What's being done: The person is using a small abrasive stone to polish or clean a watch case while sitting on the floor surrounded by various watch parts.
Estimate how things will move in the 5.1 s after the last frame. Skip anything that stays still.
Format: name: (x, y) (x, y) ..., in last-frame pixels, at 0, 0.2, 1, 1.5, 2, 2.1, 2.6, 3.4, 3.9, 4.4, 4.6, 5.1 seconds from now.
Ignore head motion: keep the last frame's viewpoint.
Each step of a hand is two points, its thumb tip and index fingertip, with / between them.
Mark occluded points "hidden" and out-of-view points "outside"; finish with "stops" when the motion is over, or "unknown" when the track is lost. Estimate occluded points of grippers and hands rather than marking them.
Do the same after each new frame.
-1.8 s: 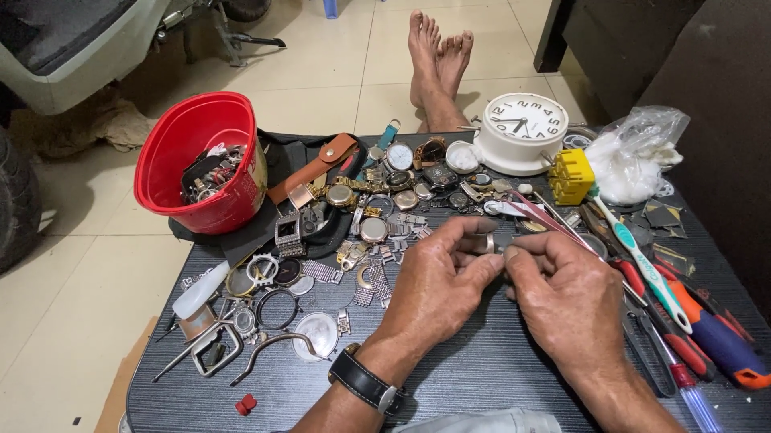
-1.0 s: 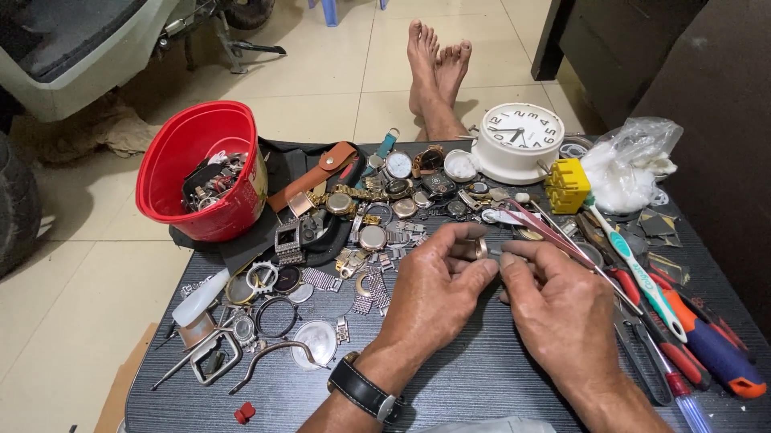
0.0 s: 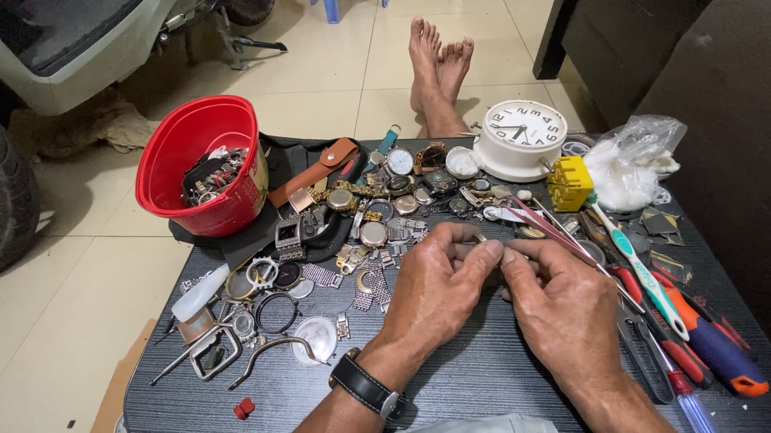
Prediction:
small silver ring-shaped watch case: (483, 243) (491, 248) (496, 245) (499, 250) (497, 246) (497, 243) (491, 246) (476, 238) (480, 237) (484, 240) stops
left hand: (493, 250)/(477, 239) (486, 246)/(478, 244) (481, 244)/(483, 244) (486, 248)/(486, 249) (486, 247)/(491, 248) (482, 245)/(494, 248) (481, 252)/(493, 241) (470, 247)/(473, 231) (471, 250)/(475, 235) (475, 253)/(482, 241) stops

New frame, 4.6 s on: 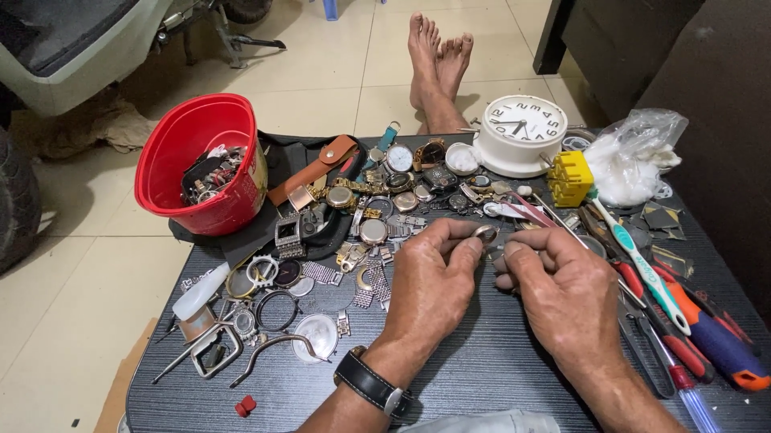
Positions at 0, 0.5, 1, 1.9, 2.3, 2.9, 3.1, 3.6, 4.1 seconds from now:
left hand: (476, 247)/(484, 236) (478, 251)/(485, 242) (479, 253)/(487, 244) (485, 249)/(482, 240) (486, 252)/(489, 229) stops
right hand: (515, 254)/(510, 246) (515, 253)/(512, 247) (510, 256)/(504, 253) (496, 262)/(488, 265) (497, 255)/(491, 255) (504, 253)/(498, 250) (503, 254)/(497, 252) stops

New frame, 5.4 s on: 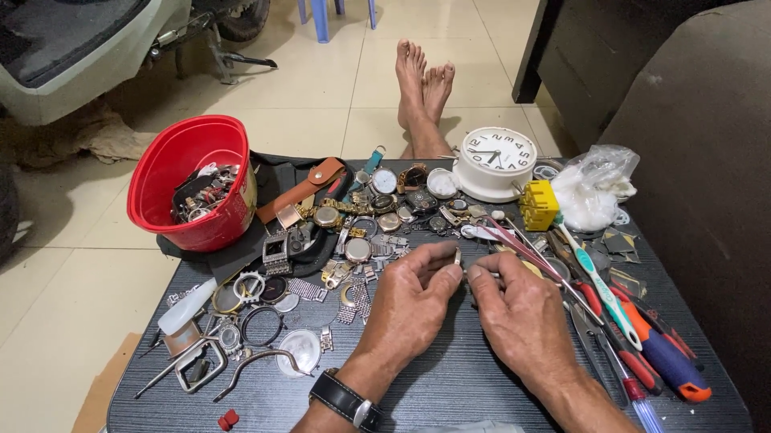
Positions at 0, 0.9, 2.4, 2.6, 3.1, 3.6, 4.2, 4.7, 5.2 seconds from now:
left hand: (455, 279)/(455, 246) (453, 274)/(448, 242) (445, 242)/(451, 277) (454, 265)/(444, 249) (451, 258)/(453, 261) (468, 262)/(462, 289) (431, 252)/(441, 283) (438, 257)/(441, 291) (446, 259)/(444, 292)
right hand: (475, 276)/(475, 281) (475, 269)/(476, 270) (482, 256)/(482, 259) (479, 266)/(481, 261) (477, 269)/(469, 253) (470, 272)/(466, 269) (453, 290)/(443, 276) (527, 295)/(530, 289) (470, 272)/(487, 265)

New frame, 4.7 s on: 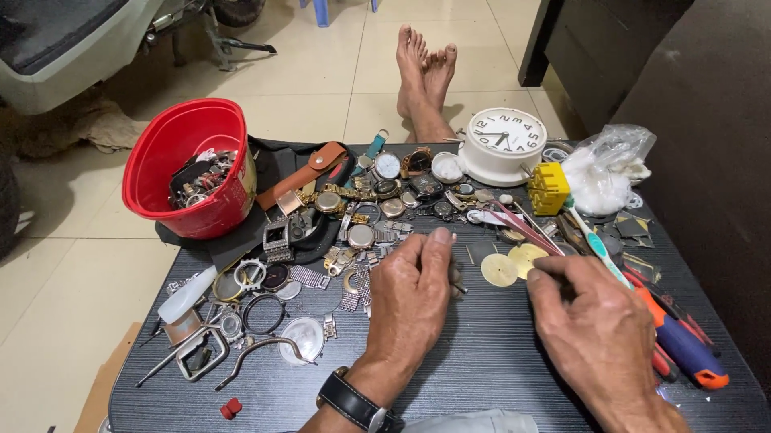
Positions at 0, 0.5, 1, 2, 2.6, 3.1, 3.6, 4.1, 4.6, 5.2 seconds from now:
small silver ring-shaped watch case: hidden hidden (450, 254) (454, 261) (453, 257) (422, 242) (445, 254) (451, 255) (457, 256) (460, 256)
small dark gray abrasive piece: hidden hidden hidden (460, 263) (459, 261) (454, 273) (476, 259) (468, 268) stops
left hand: (449, 240)/(451, 275) (456, 241)/(455, 276) (442, 237)/(451, 261) (443, 243)/(445, 270) (441, 240)/(444, 273) (411, 228)/(427, 244) (438, 241)/(446, 260) (456, 252)/(461, 260) (450, 251)/(456, 254) (452, 251)/(456, 254)
right hand: (541, 279)/(544, 273) (481, 256)/(498, 249) (483, 249)/(500, 228) (468, 260)/(474, 245) (468, 265)/(471, 254) (463, 268)/(460, 257) (486, 257)/(490, 242) (476, 267)/(478, 258) stops

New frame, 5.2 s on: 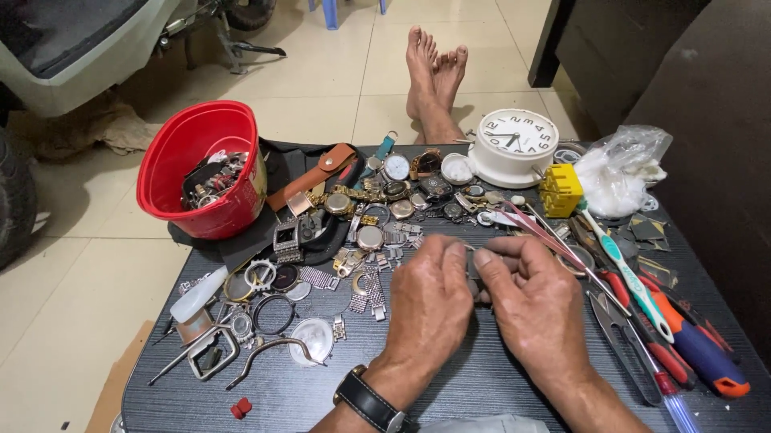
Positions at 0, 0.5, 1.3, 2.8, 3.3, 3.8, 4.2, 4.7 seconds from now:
small silver ring-shaped watch case: (469, 257) (482, 266) (473, 261) (469, 254) (463, 250) (477, 261) stops
small dark gray abrasive piece: (473, 266) (489, 261) (482, 258) (475, 264) (484, 259) (489, 254) (482, 259) (483, 261)
left hand: (461, 252)/(465, 255) (472, 260)/(472, 272) (466, 258)/(472, 255) (463, 255)/(467, 249) (454, 249)/(457, 245) (468, 259)/(477, 250) (466, 257)/(473, 254) (470, 260)/(474, 257)
right hand: (481, 266)/(484, 253) (498, 254)/(502, 243) (490, 253)/(500, 239) (486, 256)/(503, 235) (498, 252)/(509, 240) (497, 251)/(500, 238) (492, 255)/(494, 240) (492, 256)/(485, 238)

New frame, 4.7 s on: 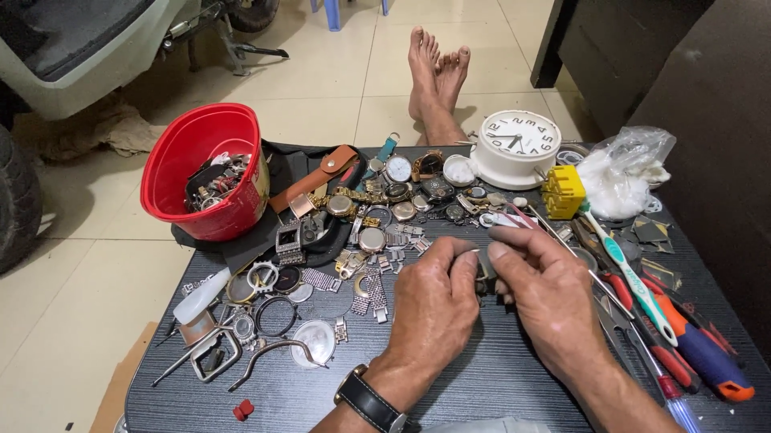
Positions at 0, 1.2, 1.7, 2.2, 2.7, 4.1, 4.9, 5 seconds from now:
left hand: (472, 261)/(476, 258) (463, 257)/(465, 245) (466, 253)/(466, 249) (459, 256)/(472, 243) (462, 254)/(464, 252) (473, 262)/(476, 262) (467, 258)/(469, 245) (465, 255)/(467, 244)

